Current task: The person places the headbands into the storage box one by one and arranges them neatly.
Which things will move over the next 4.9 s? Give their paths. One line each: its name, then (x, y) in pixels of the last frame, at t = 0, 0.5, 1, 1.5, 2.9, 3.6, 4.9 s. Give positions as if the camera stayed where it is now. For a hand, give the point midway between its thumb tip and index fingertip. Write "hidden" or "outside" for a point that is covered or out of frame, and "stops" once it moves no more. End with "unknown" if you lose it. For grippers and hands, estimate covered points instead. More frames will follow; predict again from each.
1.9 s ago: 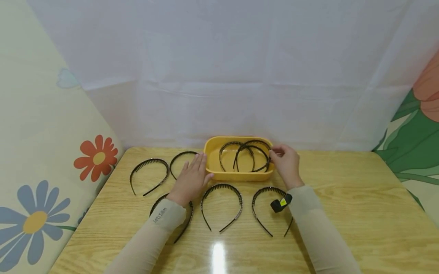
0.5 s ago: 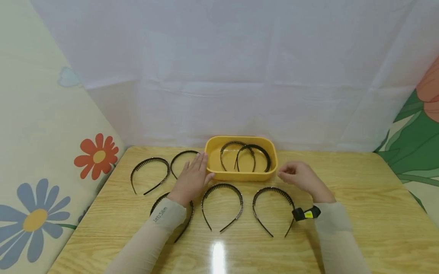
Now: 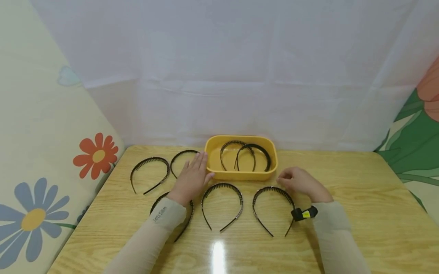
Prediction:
black toothed headband: (274, 209) (274, 209) (274, 208) (274, 207) (269, 200) (267, 179) (255, 152)
right hand: (262, 180) (263, 187) (267, 190) (268, 189) (264, 178) (268, 163) (261, 156)

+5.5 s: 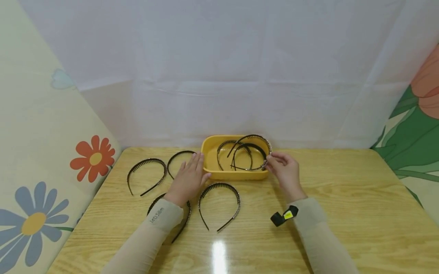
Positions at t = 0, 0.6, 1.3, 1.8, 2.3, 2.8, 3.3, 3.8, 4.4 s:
black toothed headband: (219, 205) (219, 205) (219, 205) (219, 205) (219, 205) (219, 205) (219, 205) (221, 207) (229, 216)
right hand: (253, 155) (251, 155) (254, 156) (244, 161) (231, 178) (228, 191) (225, 196) (225, 199) (228, 198)

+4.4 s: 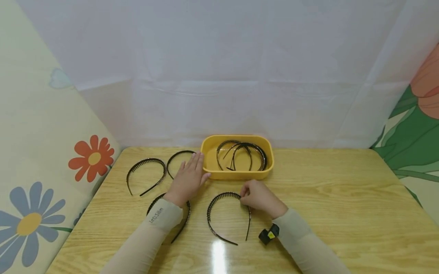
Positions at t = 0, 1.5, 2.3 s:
black toothed headband: (229, 216) (240, 199) (246, 176)
right hand: (228, 198) (236, 180) (248, 163)

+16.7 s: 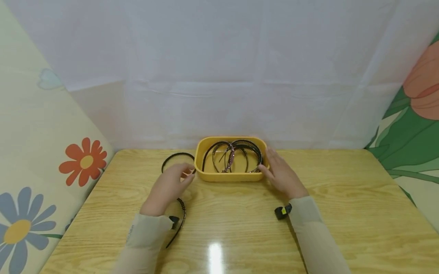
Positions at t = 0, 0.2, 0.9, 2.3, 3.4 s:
black toothed headband: (163, 219) (163, 219) (163, 219) (165, 217) (184, 211)
left hand: (182, 171) (177, 177) (159, 192) (153, 193) (168, 187)

